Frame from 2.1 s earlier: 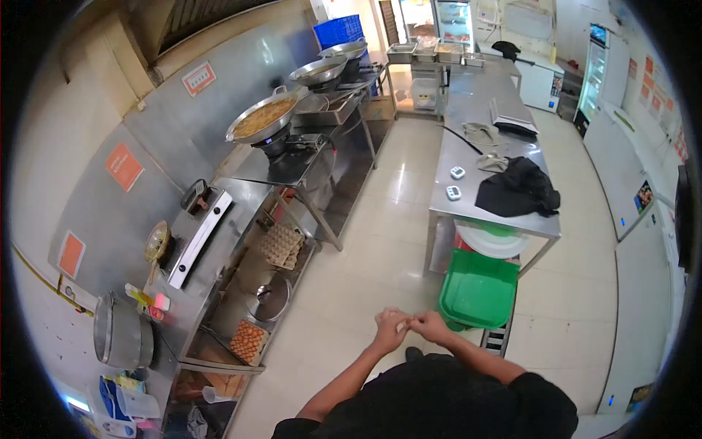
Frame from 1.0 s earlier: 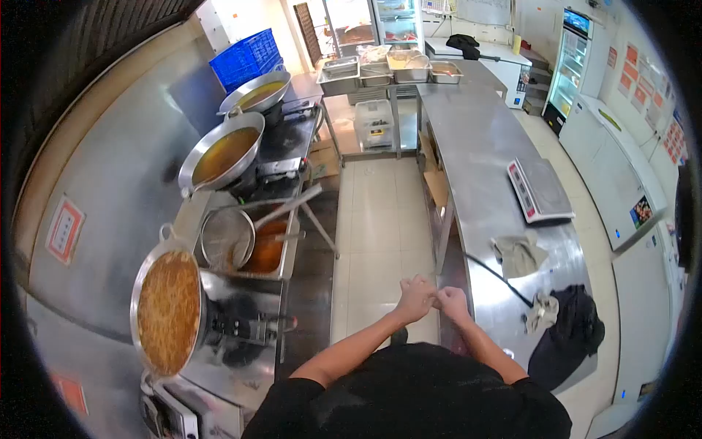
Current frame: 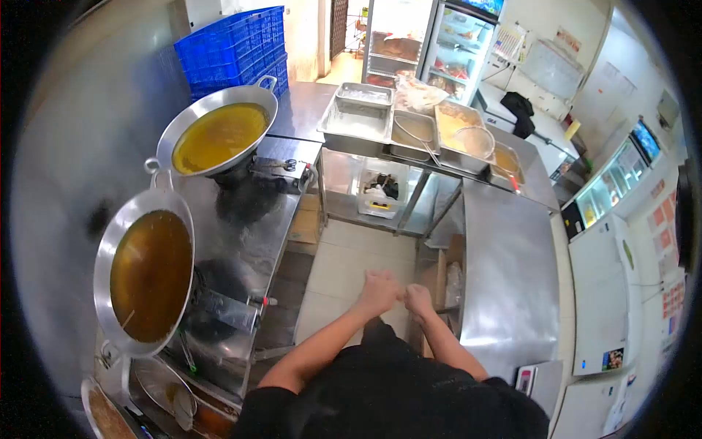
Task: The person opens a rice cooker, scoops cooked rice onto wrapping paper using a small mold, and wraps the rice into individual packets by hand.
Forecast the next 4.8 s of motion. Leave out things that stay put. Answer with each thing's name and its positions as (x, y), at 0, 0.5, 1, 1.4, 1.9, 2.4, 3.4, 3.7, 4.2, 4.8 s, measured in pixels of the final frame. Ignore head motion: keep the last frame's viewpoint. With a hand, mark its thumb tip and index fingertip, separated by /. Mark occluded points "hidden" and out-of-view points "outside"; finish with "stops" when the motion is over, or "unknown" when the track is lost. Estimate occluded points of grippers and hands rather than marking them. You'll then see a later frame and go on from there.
orange sauce packet: hidden (325, 205) (266, 294) outside outside hidden hidden hidden hidden hidden
left hand: (395, 294)/(394, 295) (324, 207)/(323, 209) (271, 300)/(266, 300) outside unknown
right hand: (406, 288)/(402, 295) (335, 198)/(337, 201) (290, 263)/(288, 264) outside unknown

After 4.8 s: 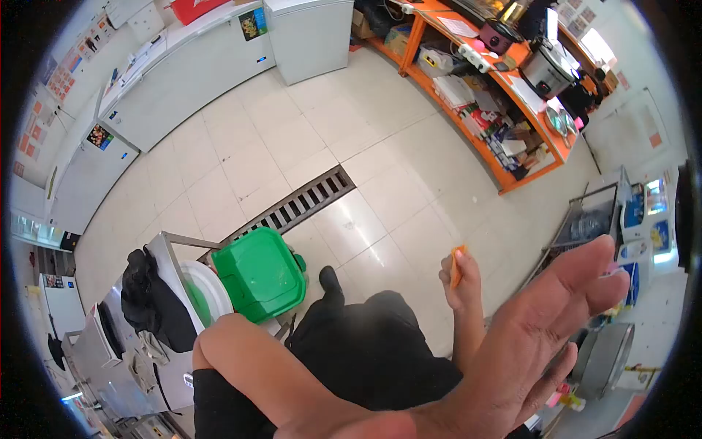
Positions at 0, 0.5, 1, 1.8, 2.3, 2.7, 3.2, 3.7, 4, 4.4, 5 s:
orange sauce packet: (456, 267) (447, 184) (433, 122) (330, 96) (233, 122) (243, 86) (427, 12) (499, 52) (503, 36) (507, 13) outside
left hand: (529, 298)/(577, 222) (302, 41)/(385, 27) (283, 83)/(317, 56) (247, 115)/(274, 86) (187, 139)/(210, 107) (205, 98)/(234, 75) outside outside/(441, 2) (395, 48)/(408, 51) (425, 48)/(428, 56) (389, 36)/(388, 40)
right hand: (460, 253)/(456, 256) (440, 194)/(434, 197) (429, 126)/(423, 127) (327, 121)/(321, 116) (248, 145)/(251, 139) (255, 113)/(267, 109) (431, 37)/(431, 39) (499, 69)/(495, 70) (504, 52)/(502, 52) (505, 25)/(506, 26) outside

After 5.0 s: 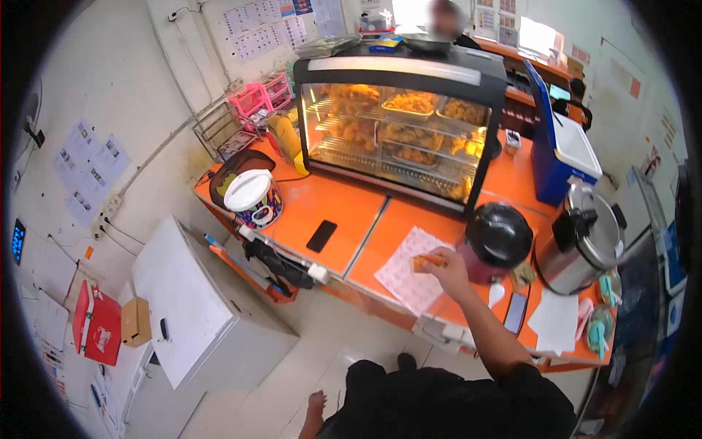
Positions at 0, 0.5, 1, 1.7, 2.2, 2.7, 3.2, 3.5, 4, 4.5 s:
orange sauce packet: (426, 263) (349, 56) (340, 41) hidden hidden hidden hidden hidden hidden hidden
left hand: (324, 388)/(327, 390) (339, 268)/(342, 272) (295, 248)/(297, 252) (355, 328)/(353, 332) (416, 408)/(416, 405) outside outside unknown
right hand: (425, 263)/(426, 259) (364, 55)/(366, 56) (377, 59)/(366, 65) unknown

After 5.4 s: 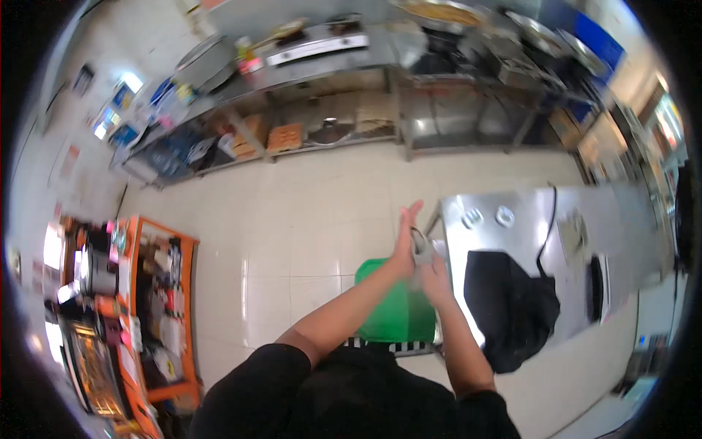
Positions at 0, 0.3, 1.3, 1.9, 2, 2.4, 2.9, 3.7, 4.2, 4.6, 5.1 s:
crumpled grey cloth: (421, 255) (446, 262) hidden hidden hidden hidden hidden hidden hidden hidden hidden
black rice cooker lid: (101, 328) (101, 328) (101, 328) (101, 328) (101, 328) (101, 328) (101, 328) (104, 329) (101, 327) (99, 327) (86, 309)
left hand: (404, 207)/(422, 200) (334, 232)/(330, 220) (203, 348)/(210, 349) (173, 339)/(178, 337) (168, 337)/(172, 335) (149, 352)/(152, 352) (94, 323)/(93, 323) (93, 330)/(97, 332) (89, 327)/(93, 329) (85, 323)/(89, 327) (68, 301)/(74, 305)
right hand: (425, 262)/(422, 249) (422, 264)/(421, 246) (194, 280)/(205, 283) (157, 277)/(164, 281) (154, 280)/(161, 282) (129, 285)/(130, 285) (115, 289)/(116, 288) (117, 293)/(118, 290) (119, 293)/(119, 291) (106, 294)/(110, 295) (139, 329)/(144, 333)

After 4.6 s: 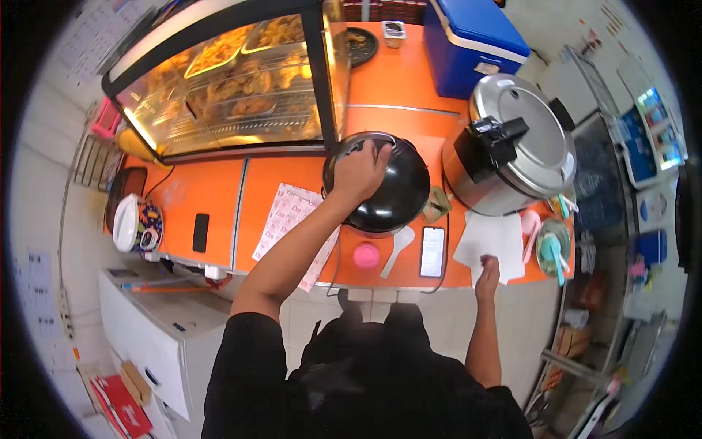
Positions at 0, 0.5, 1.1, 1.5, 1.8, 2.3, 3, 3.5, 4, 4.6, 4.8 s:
black rice cooker lid: (380, 181) (430, 116) (426, 106) stops
pink rice mold: (366, 256) (366, 256) (366, 255) (381, 261) (402, 247) (365, 182) (364, 187) (356, 188) (369, 190) (310, 236) (301, 237)
pink printed wrapping paper: (290, 225) (290, 225) (299, 238) (293, 234) (295, 235) (292, 228) (292, 228) (292, 228) (292, 228) (271, 229) (269, 227)
left hand: (390, 148)/(374, 151) (461, 36)/(435, 49) (301, 235)/(294, 221) (305, 254)/(289, 235) (297, 260)/(299, 234) (308, 228)/(313, 199) (316, 227)/(322, 204) (326, 237)/(327, 206) (308, 236)/(317, 213) (268, 250)/(261, 216) (266, 252)/(263, 213)
right hand: (487, 262)/(480, 263) (407, 374)/(400, 382) (379, 276)/(374, 260) (381, 269)/(383, 248) (387, 246)/(403, 222) (343, 186)/(357, 174) (349, 193)/(354, 184) (338, 194)/(354, 190) (363, 183)/(364, 187) (298, 214)/(282, 213) (277, 224)/(281, 215)

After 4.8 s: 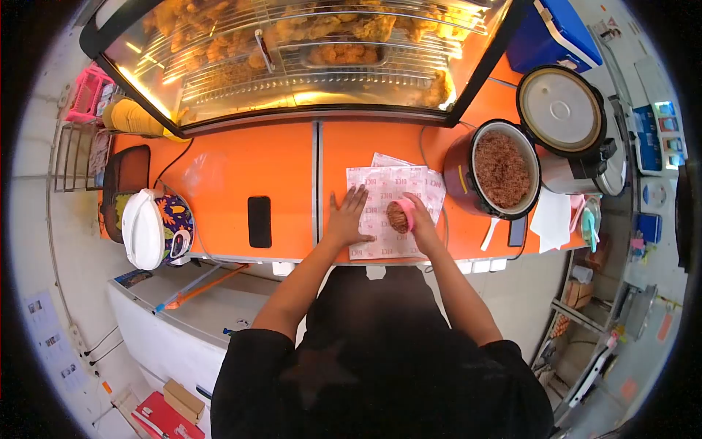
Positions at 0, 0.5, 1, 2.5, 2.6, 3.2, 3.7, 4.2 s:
pink rice mold: (403, 215) (377, 215) (430, 196) (507, 174) stops
pink printed wrapping paper: (387, 213) (384, 211) (389, 214) (383, 229) (382, 229) (389, 214) (387, 218) (387, 220)
left hand: (372, 240)/(365, 192) (369, 241)/(364, 192) (359, 191)/(357, 170) (364, 232)/(363, 231) (369, 245)/(368, 244) (373, 215)/(372, 200) (365, 221)/(366, 211) (362, 228)/(364, 219)
right hand: (404, 211)/(401, 197) (372, 222)/(371, 204) (420, 207)/(433, 184) (382, 248)/(391, 220) (383, 252)/(390, 222) (404, 210)/(403, 204) (405, 217)/(404, 207) (408, 220)/(404, 212)

